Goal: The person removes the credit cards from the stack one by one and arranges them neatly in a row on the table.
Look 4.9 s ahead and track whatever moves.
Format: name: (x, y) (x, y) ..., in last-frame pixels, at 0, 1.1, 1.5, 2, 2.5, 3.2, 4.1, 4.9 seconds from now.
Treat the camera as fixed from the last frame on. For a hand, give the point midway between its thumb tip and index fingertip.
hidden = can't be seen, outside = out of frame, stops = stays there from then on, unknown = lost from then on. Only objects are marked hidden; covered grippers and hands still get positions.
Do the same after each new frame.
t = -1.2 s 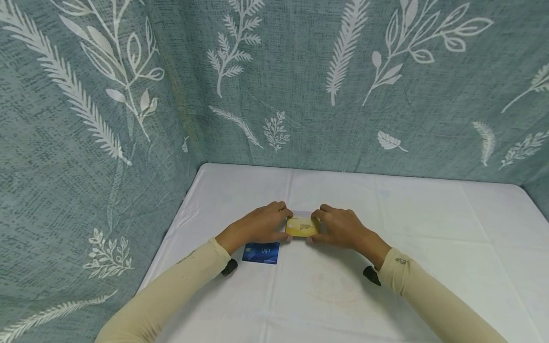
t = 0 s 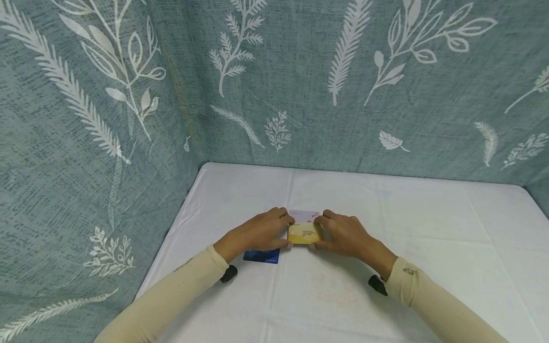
yellow credit card: (304, 233) (305, 240) (305, 242) (304, 244) (304, 247) (302, 249) (300, 251) (299, 252)
left hand: (282, 232) (282, 238) (282, 239) (282, 242) (281, 244) (280, 247) (278, 249) (277, 250)
right hand: (301, 234) (303, 240) (303, 241) (301, 243) (301, 245) (299, 248) (298, 250) (297, 251)

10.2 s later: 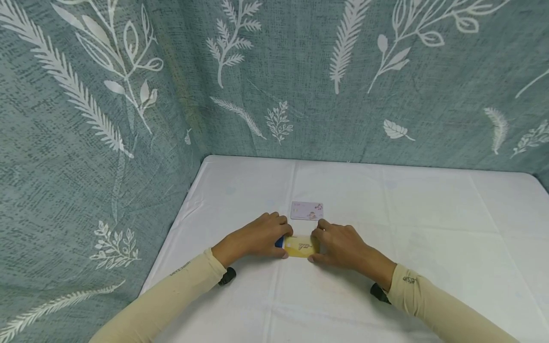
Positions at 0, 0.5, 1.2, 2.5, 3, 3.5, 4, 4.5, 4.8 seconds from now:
left hand: (279, 244) (279, 244) (281, 240) (281, 210) (286, 209) stops
right hand: (299, 247) (300, 247) (299, 244) (305, 212) stops

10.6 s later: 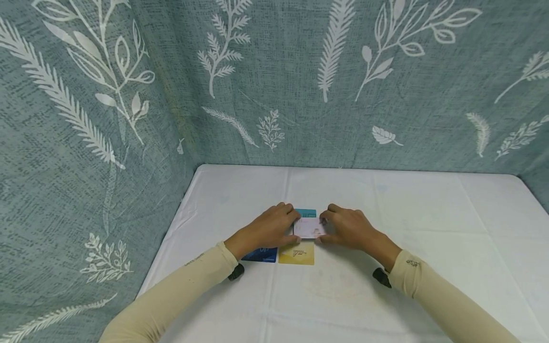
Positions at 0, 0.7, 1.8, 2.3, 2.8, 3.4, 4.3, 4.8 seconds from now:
pale lilac credit card: (309, 228) (312, 229) (315, 233) (317, 234) (318, 235) (320, 237) (324, 239) (325, 241)
left hand: (289, 228) (291, 229) (294, 232) (296, 233) (296, 234) (298, 236) (301, 237) (302, 239)
right hand: (307, 229) (309, 230) (313, 233) (314, 235) (315, 236) (318, 238) (321, 240) (322, 242)

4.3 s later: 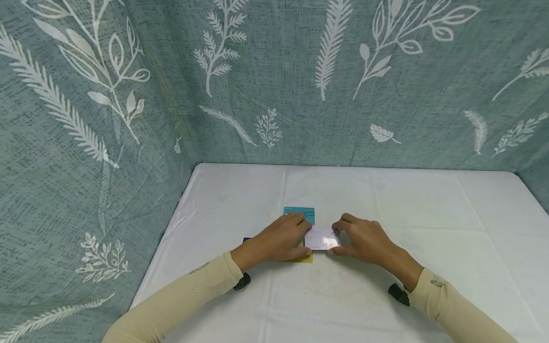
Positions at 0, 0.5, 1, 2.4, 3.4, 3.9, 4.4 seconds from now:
pale lilac credit card: (322, 238) (323, 240) (326, 242) (330, 244) (331, 248) stops
left hand: (300, 237) (300, 238) (302, 241) (305, 244) (307, 245) stops
right hand: (320, 239) (321, 241) (323, 242) (326, 245) (328, 248) stops

